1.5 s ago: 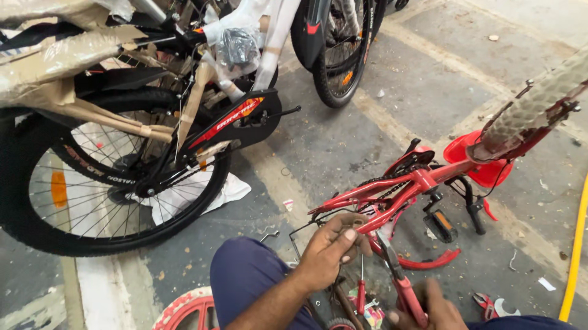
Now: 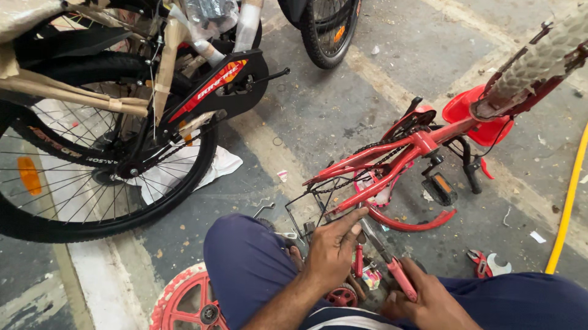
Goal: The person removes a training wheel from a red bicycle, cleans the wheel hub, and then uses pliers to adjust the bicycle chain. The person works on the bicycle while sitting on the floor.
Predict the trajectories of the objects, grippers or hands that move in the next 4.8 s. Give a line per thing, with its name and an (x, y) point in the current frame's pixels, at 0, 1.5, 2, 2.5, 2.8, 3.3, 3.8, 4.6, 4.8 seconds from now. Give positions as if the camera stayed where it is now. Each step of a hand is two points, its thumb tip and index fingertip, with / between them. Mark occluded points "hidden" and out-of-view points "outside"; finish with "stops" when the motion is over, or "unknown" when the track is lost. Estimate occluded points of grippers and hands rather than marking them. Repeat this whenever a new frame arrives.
red-handled pliers: (390, 261) (385, 262) (398, 252) (405, 245) (400, 241) (394, 237) (402, 249) (389, 266) (388, 267)
left hand: (358, 226)/(365, 209) (365, 231)/(362, 215) (348, 211)/(356, 204) (347, 206)/(354, 199) (344, 203)/(351, 194) (344, 203)/(352, 196) (342, 209)/(352, 209) (347, 222)/(354, 216) (350, 221)/(356, 215)
right hand: (391, 299)/(391, 265) (399, 292)/(399, 266) (398, 286)/(393, 263) (406, 274)/(401, 254) (405, 268)/(396, 249) (400, 266)/(390, 245) (414, 281)/(402, 259) (406, 296)/(388, 275) (400, 296)/(383, 276)

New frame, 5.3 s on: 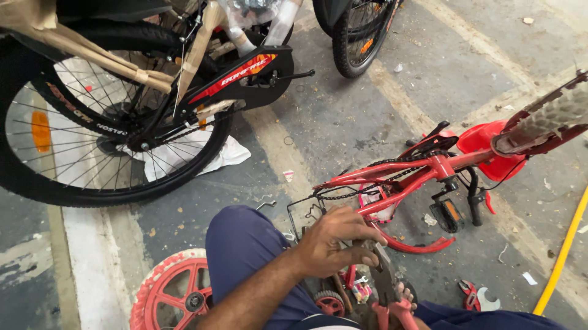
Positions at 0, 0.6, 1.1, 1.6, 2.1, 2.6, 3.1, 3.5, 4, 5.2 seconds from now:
red-handled pliers: (388, 295) (391, 306) (398, 287) (393, 264) (384, 265) (381, 267) (381, 267) (374, 273) (349, 283) (349, 283)
black wire mudguard stay: (301, 213) (301, 213) (301, 213) (301, 213) (301, 213) (301, 213) (301, 213) (301, 213) (341, 226) (347, 204)
left hand: (375, 267)/(382, 241) (383, 272)/(381, 253) (376, 247)/(386, 233) (368, 225)/(371, 217) (361, 240)/(372, 225) (356, 241)/(367, 226) (349, 243)/(365, 225) (333, 200)/(335, 192) (331, 199)/(335, 193) (362, 201)/(363, 215)
right hand: (381, 321)/(366, 297) (376, 328)/(361, 302) (388, 320)/(372, 293) (389, 306)/(382, 270) (375, 306)/(374, 284) (378, 310)/(376, 283) (379, 327)/(372, 311) (374, 298)/(364, 282) (343, 272)/(346, 256) (333, 264)/(361, 234)

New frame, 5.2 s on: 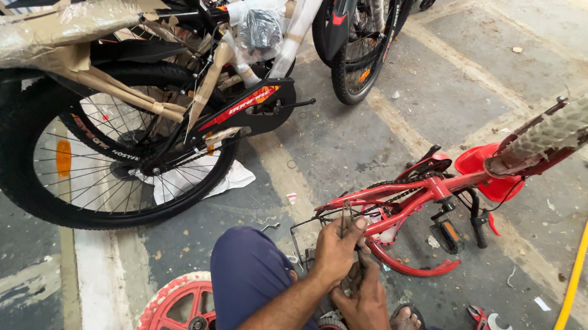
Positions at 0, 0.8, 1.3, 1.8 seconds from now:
black wire mudguard stay: (347, 225) (348, 233) (360, 253) (368, 252)
left hand: (361, 221)/(363, 235) (333, 194)/(348, 198) (344, 229)/(321, 184) (355, 251)/(338, 238)
right hand: (336, 285)/(363, 254) (356, 279)/(363, 252) (405, 278)/(390, 270) (386, 268)/(394, 277)

